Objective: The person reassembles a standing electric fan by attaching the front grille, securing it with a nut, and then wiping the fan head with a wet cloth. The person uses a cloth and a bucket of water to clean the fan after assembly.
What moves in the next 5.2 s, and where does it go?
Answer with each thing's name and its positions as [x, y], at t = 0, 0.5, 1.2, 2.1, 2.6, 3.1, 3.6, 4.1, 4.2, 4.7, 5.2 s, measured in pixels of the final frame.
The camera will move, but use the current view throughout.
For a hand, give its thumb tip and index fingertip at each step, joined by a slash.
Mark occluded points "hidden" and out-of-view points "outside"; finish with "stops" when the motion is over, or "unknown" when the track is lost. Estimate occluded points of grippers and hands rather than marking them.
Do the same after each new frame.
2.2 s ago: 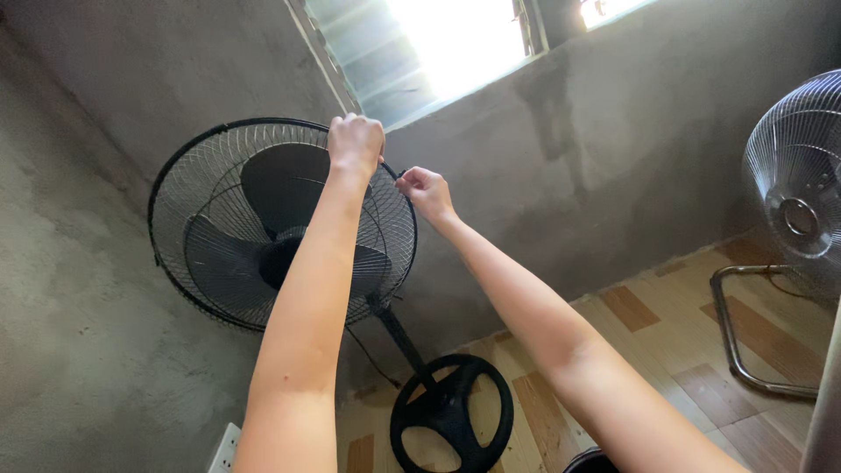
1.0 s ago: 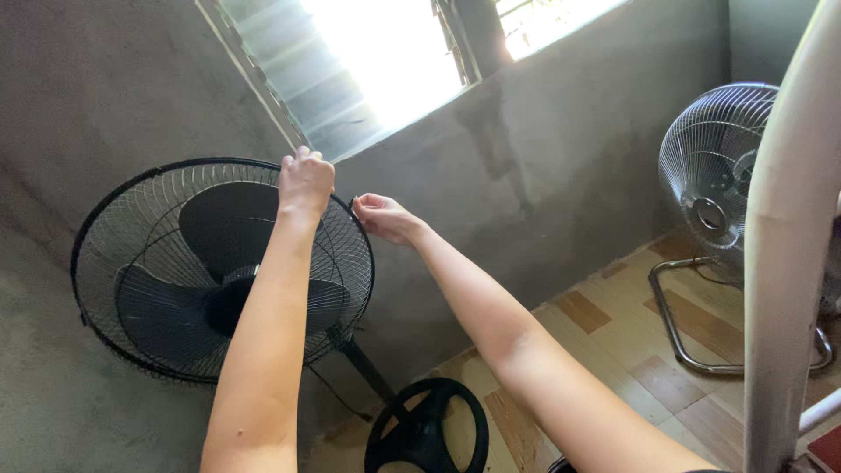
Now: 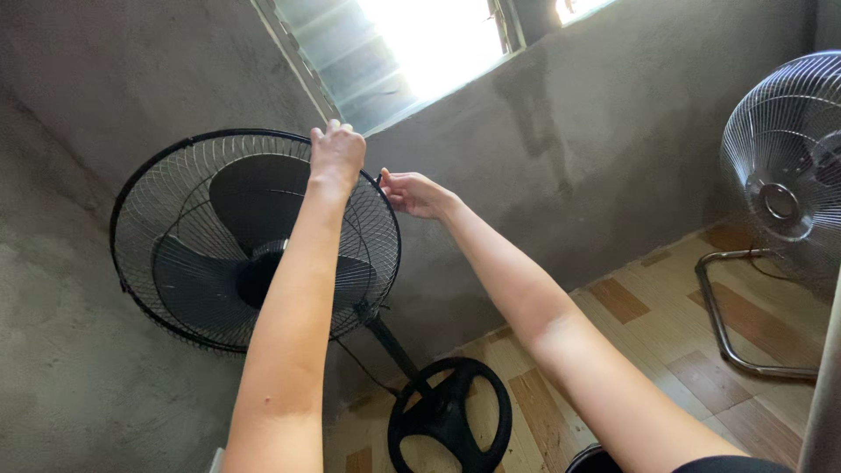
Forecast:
black wire front fan grille: [254, 247] [257, 249] [254, 243] [233, 253] [266, 230] [260, 220] stops
left hand: [353, 158]/[352, 151] [348, 156]/[351, 149] [361, 150]/[365, 152] [115, 297]/[85, 299] [135, 279]/[162, 283] [135, 284]/[161, 283] [139, 283]/[151, 275] [144, 292]/[161, 287] [127, 290]/[156, 284] [125, 285]/[155, 291] [139, 283]/[161, 293]
right hand: [384, 171]/[378, 181] [382, 171]/[381, 189] [385, 188]/[385, 183] [183, 253]/[136, 255] [129, 266]/[120, 254] [115, 265]/[118, 246] [109, 255]/[118, 247] [105, 249]/[118, 243] stops

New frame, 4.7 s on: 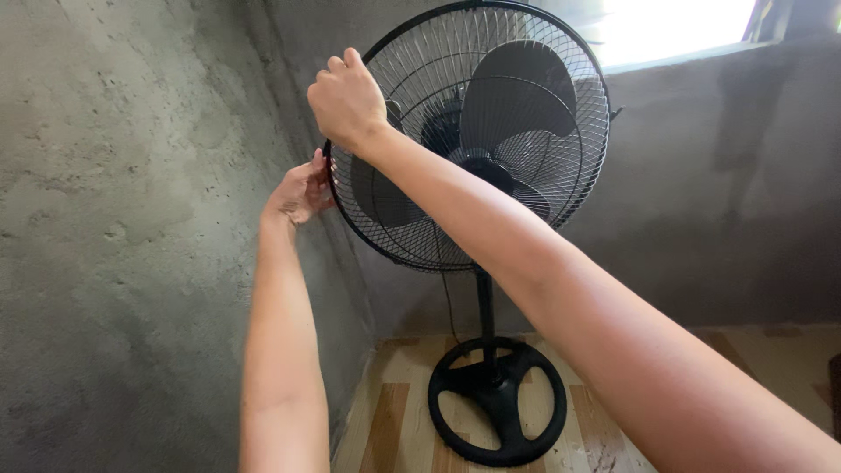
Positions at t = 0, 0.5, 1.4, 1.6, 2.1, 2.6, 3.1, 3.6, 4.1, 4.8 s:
black wire front fan grille: [469, 141] [473, 143] [470, 158] [472, 168] [473, 162] [484, 173] [488, 168] [492, 163] [500, 155] [501, 160]
left hand: [319, 148]/[334, 166] [326, 152]/[335, 170] [328, 210]/[341, 208] [340, 220]/[347, 216] [384, 263]/[379, 252] [394, 267]/[393, 260] [415, 274]/[405, 265] [410, 266]/[405, 260] [413, 266]/[414, 261] [414, 268]/[405, 258]
right hand: [328, 105]/[334, 108] [328, 107]/[336, 112] [310, 128]/[298, 111] [322, 198]/[307, 185] [455, 299]/[451, 290] [456, 277]/[455, 274] [452, 270]/[455, 264] [452, 261]/[453, 255] [453, 257]/[453, 249] [456, 256]/[458, 250]

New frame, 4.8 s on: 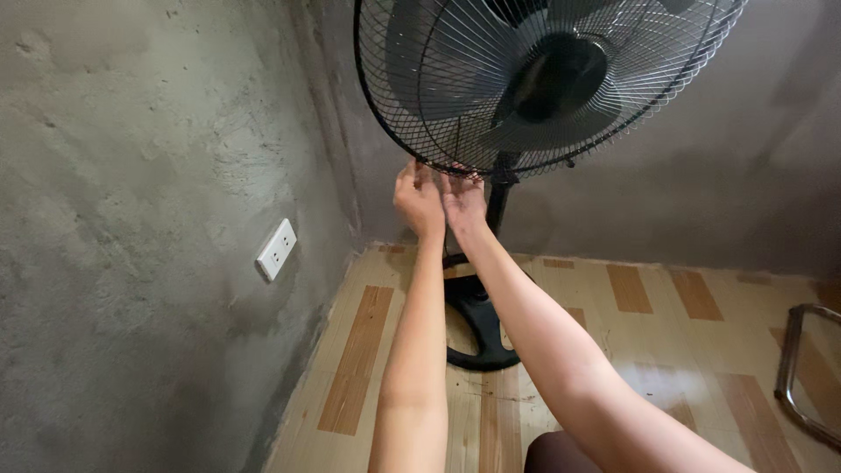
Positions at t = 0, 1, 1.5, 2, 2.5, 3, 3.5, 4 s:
black wire front fan grille: [552, 46] [554, 41] [553, 43] [547, 49] [521, 52] [479, 55] [472, 45] [466, 54]
left hand: [424, 171]/[414, 158] [426, 162]/[428, 165] [415, 166]/[427, 165] [416, 164]/[423, 169] [448, 187]/[444, 175] [446, 188]/[446, 187] [469, 187]/[471, 179] [494, 188]/[494, 183]
right hand: [468, 171]/[471, 164] [471, 174]/[473, 164] [470, 175]/[471, 164] [469, 174]/[472, 165] [471, 185]/[472, 174] [556, 177]/[550, 168] stops

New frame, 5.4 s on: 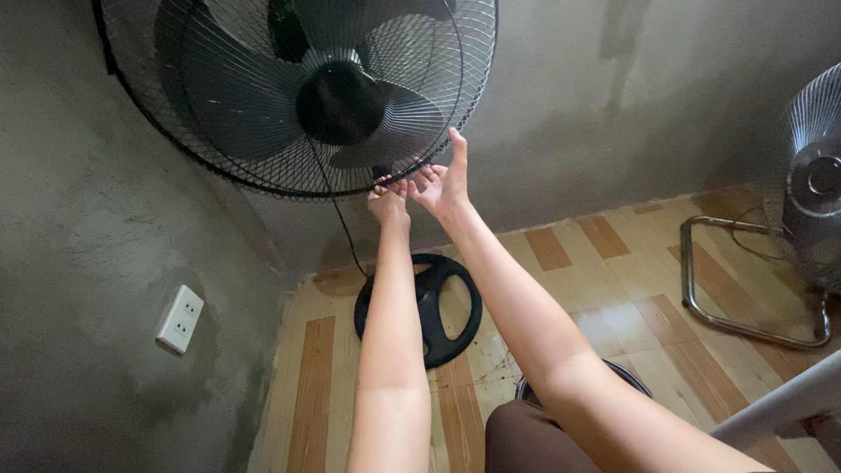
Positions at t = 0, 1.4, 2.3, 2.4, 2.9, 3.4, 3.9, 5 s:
black wire front fan grille: [307, 63] [313, 70] [293, 50] [290, 49] [290, 61] [282, 66] [284, 62] [273, 66]
left hand: [384, 182]/[383, 179] [389, 186]/[383, 179] [414, 188]/[428, 188] [438, 181]/[450, 188] outside outside outside outside
right hand: [455, 133]/[425, 161] [462, 132]/[426, 156] [505, 53]/[494, 38] [498, 36]/[485, 24] [490, 18]/[474, 17] [496, 18]/[468, 27] [509, 4]/[478, 26] [472, 15]/[471, 26]

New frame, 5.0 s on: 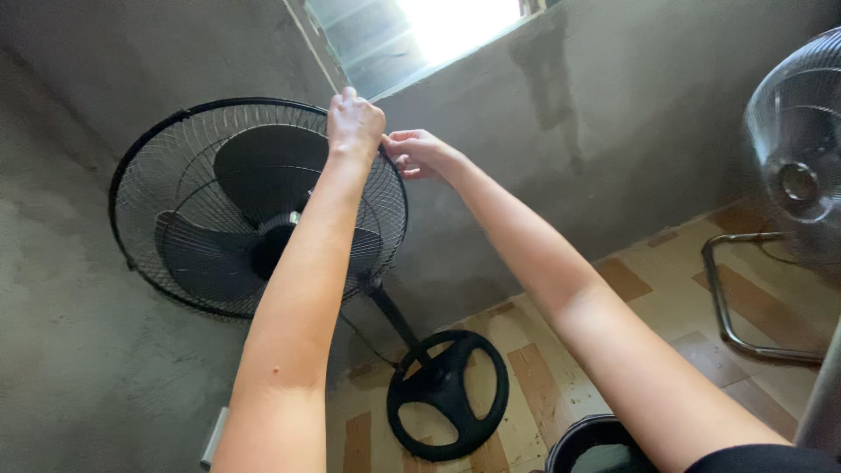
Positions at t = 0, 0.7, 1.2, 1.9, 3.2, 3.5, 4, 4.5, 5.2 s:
black wire front fan grille: [259, 214] [266, 221] [265, 219] [260, 216] [253, 214] [253, 214] [282, 190] [278, 199] [301, 185]
left hand: [370, 125]/[365, 123] [348, 130]/[321, 116] [352, 138]/[341, 129] [351, 121]/[344, 119] [314, 189]/[310, 184] [136, 291]/[137, 286] [146, 265]/[157, 257] [140, 268]/[163, 261] [244, 303]/[251, 293]
right hand: [379, 144]/[383, 149] [377, 153]/[371, 159] [376, 151]/[375, 164] [374, 148]/[374, 153] [383, 168]/[381, 153] [242, 272]/[213, 277] [159, 261]/[121, 246] [146, 272]/[111, 252] [216, 326]/[177, 314]

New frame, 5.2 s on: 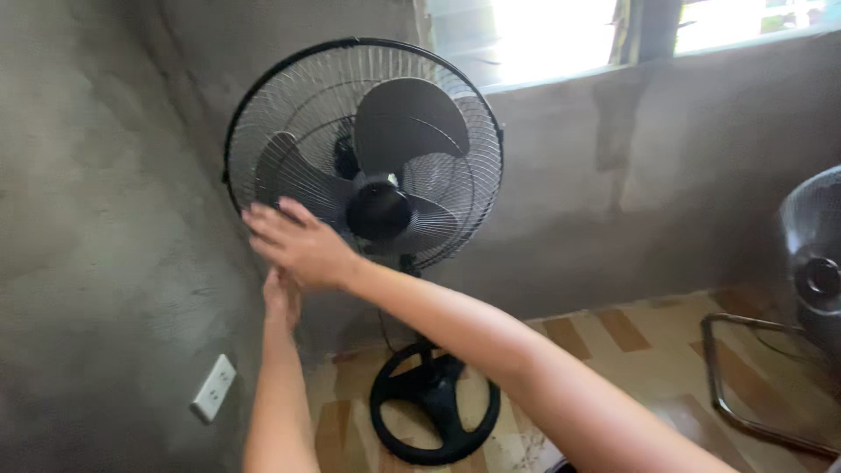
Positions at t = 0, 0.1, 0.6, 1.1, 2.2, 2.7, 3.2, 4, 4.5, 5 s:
black wire front fan grille: [367, 164] [364, 163] [355, 163] [388, 152] [410, 138] [410, 139] [414, 141] [406, 139] [414, 136] [404, 135]
left hand: [279, 261]/[284, 254] [294, 272]/[299, 261] [315, 278]/[308, 274] [333, 272]/[320, 265] [326, 270]/[343, 262] [337, 263]/[346, 253] [340, 264]/[337, 260] [338, 268]/[327, 261] [338, 263]/[331, 260] [345, 265]/[326, 256]
right hand: [285, 266]/[256, 240] [311, 299]/[283, 275] [356, 289]/[358, 284] [375, 267]/[370, 260] [377, 258]/[378, 255] [376, 260]/[374, 254] [375, 261]/[378, 252] [373, 258]/[373, 250] stops

